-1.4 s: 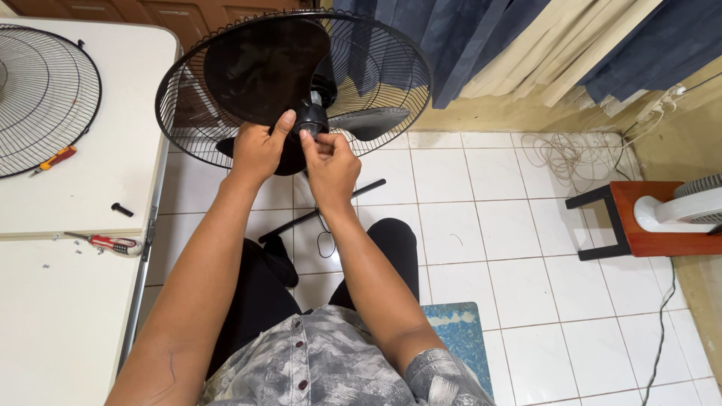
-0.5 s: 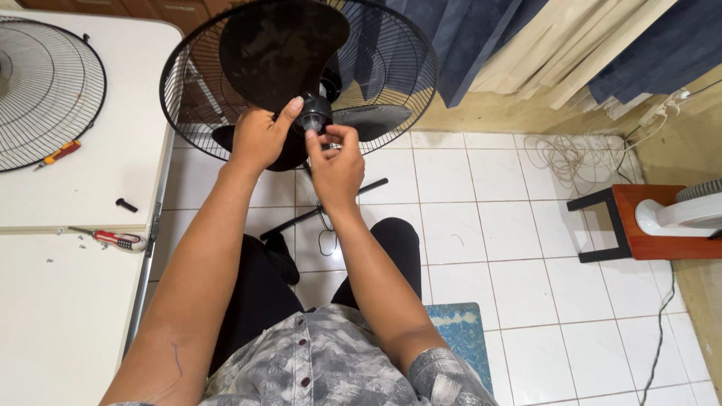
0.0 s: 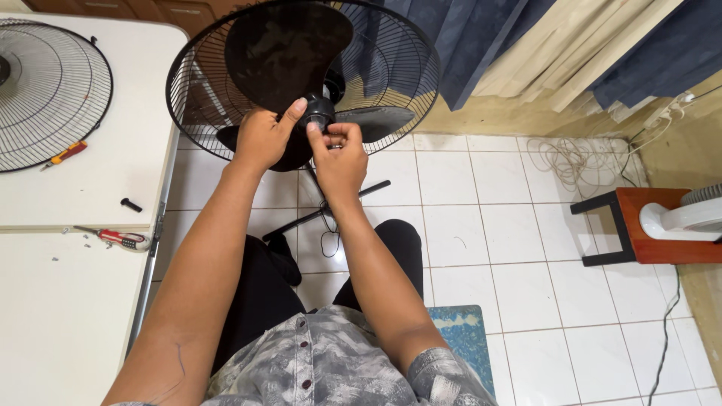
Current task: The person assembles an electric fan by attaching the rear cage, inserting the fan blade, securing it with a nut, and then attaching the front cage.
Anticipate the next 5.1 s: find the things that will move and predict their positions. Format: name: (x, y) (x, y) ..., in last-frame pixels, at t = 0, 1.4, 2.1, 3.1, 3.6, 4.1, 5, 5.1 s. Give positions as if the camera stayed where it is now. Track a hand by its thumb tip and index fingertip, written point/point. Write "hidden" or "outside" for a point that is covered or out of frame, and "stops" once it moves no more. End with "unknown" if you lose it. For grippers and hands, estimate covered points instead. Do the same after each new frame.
black three-wing fan blade: (314, 103) (316, 102) (311, 103) (314, 110) (315, 110) (324, 116) stops
left hand: (302, 99)/(296, 116) (304, 99)/(301, 99) (301, 101)/(299, 109) (273, 156)/(260, 144) (243, 155)/(237, 151) (225, 143)/(214, 141) stops
right hand: (310, 127)/(328, 130) (319, 115)/(311, 132) (313, 121)/(322, 125) (320, 123)/(328, 127) (315, 129)/(327, 119) (324, 133)/(338, 127) (316, 129)/(328, 123) (328, 129)/(338, 132)

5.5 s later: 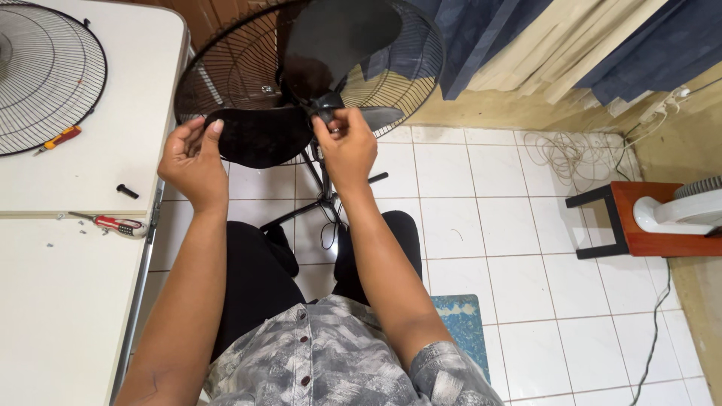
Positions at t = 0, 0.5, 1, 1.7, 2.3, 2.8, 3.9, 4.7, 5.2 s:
black stand fan with rear cage: (309, 77) (309, 77) (309, 77) (313, 83) (311, 85) (317, 90) (307, 81) (319, 86) (354, 84)
left hand: (218, 122)/(204, 120) (216, 122)/(203, 120) (216, 122)/(204, 121) (197, 108)/(173, 86) (198, 82)/(207, 90) (204, 80)/(212, 87) (202, 46)/(212, 63) (202, 87)/(200, 79) (158, 144)/(157, 139)
right hand: (315, 117)/(330, 119) (315, 118)/(330, 123) (318, 117)/(331, 125) (419, 81)/(448, 62) (447, 56)/(432, 69) (457, 66)/(432, 75) (451, 65)/(427, 84) (444, 106)/(451, 99) (300, 187)/(302, 183)

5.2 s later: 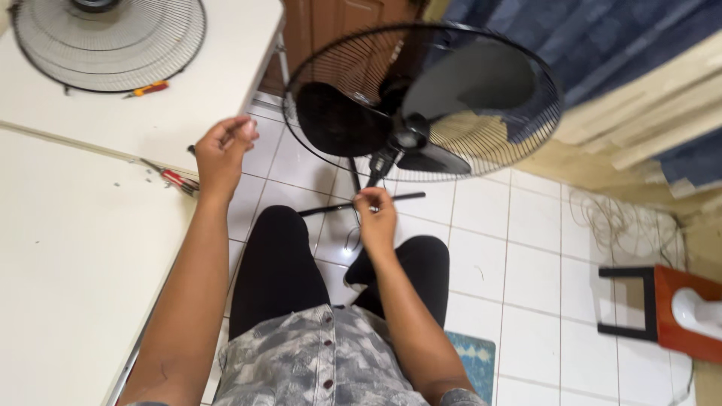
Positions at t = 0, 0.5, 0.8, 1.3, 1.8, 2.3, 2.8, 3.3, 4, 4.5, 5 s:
front wire cage with Sekai logo: (107, 23) (107, 23) (107, 23) (107, 23) (90, 15) (102, 21) (113, 66) (131, 101) (141, 130) (131, 146) (295, 135)
left hand: (251, 126)/(249, 120) (136, 136)/(141, 136) (81, 114)/(86, 114) (60, 93)/(77, 100) (52, 85)/(68, 87) (5, 89)/(22, 91) outside outside outside outside/(24, 232) (115, 129)/(143, 166)
right hand: (360, 196)/(363, 193) (233, 146)/(235, 141) (189, 103)/(191, 98) (168, 49)/(176, 59) (162, 28)/(147, 34) (181, 39)/(161, 44) (206, 67)/(192, 81) (221, 86)/(210, 105) (260, 118)/(252, 155) (318, 156)/(302, 194) (458, 192)/(429, 208)

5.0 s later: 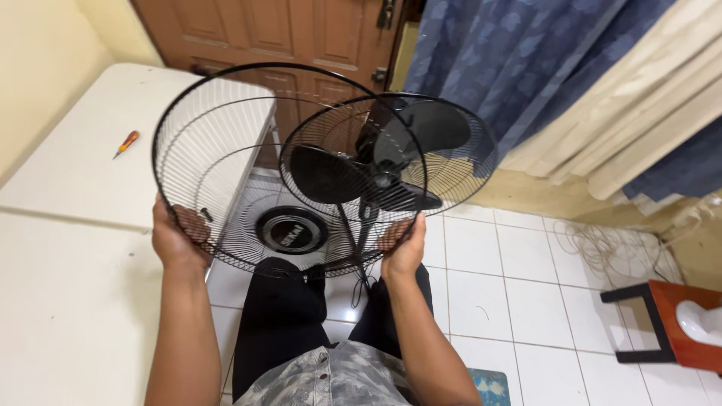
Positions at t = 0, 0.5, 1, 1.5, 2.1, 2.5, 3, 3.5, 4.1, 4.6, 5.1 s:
front wire cage with Sekai logo: (291, 192) (359, 204) (369, 197) (375, 195) (426, 207) (474, 232) (421, 230) (372, 230) (374, 223) (370, 236) (374, 233)
left hand: (155, 195)/(174, 221) (239, 155)/(251, 179) (251, 149)/(271, 168) (253, 163)/(263, 167) (362, 162)/(368, 160) (446, 175)/(447, 175) (295, 179)/(298, 169) (249, 222)/(275, 226) (258, 195)/(260, 223) (271, 193)/(274, 215) (265, 196)/(269, 199)
right hand: (425, 216)/(404, 232) (477, 237)/(452, 235) (489, 229)/(464, 226) (504, 218)/(479, 220) (551, 208)/(564, 197) (459, 173)/(484, 181) (513, 177)/(511, 203) (487, 200)/(474, 221) (476, 235)/(460, 226) (475, 202)/(466, 193) (507, 219)/(488, 241)

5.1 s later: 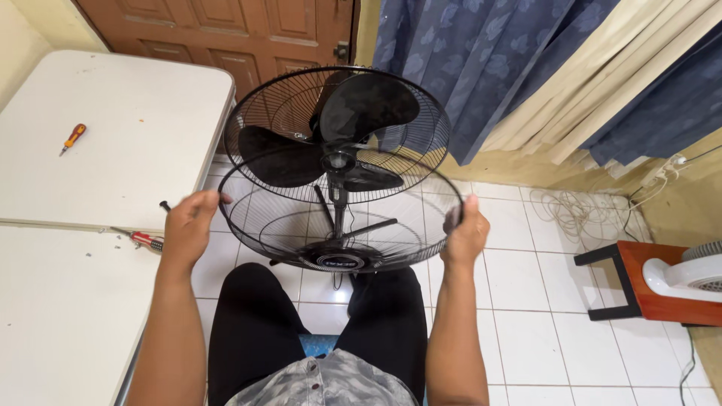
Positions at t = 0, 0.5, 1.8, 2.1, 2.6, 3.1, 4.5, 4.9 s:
front wire cage with Sekai logo: (340, 223) (342, 230) (344, 230) (342, 242) (340, 231) (342, 189) (338, 156) (340, 157)
left hand: (219, 193)/(226, 196) (225, 211)/(235, 209) (259, 234)/(231, 202) (233, 229)/(230, 200) (226, 218)/(210, 176) (232, 168)/(213, 138) (234, 147)/(226, 145) (234, 146)/(226, 147)
right hand: (475, 199)/(458, 222) (472, 207)/(453, 228) (478, 210)/(460, 217) (476, 230)/(453, 234) (482, 222)/(460, 226) (476, 178)/(466, 186) (465, 135)/(455, 148) (467, 138)/(457, 149)

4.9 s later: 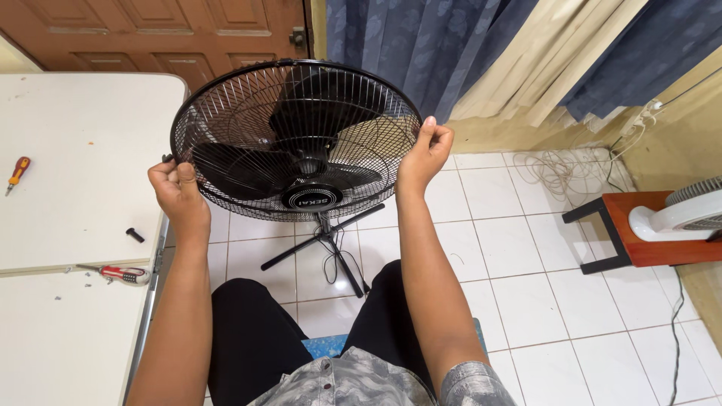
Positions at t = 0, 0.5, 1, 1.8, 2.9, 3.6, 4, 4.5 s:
black stand fan with rear cage: (300, 135) (300, 135) (308, 138) stops
front wire cage with Sekai logo: (302, 159) (310, 161) (310, 162) (316, 163) (316, 168) stops
left hand: (184, 164)/(178, 165) (195, 166)/(170, 147) (245, 146)/(194, 106) (290, 156)/(255, 78) (305, 164)/(265, 75) (326, 162)/(314, 77) (322, 146)/(299, 83) (307, 146)/(274, 78)

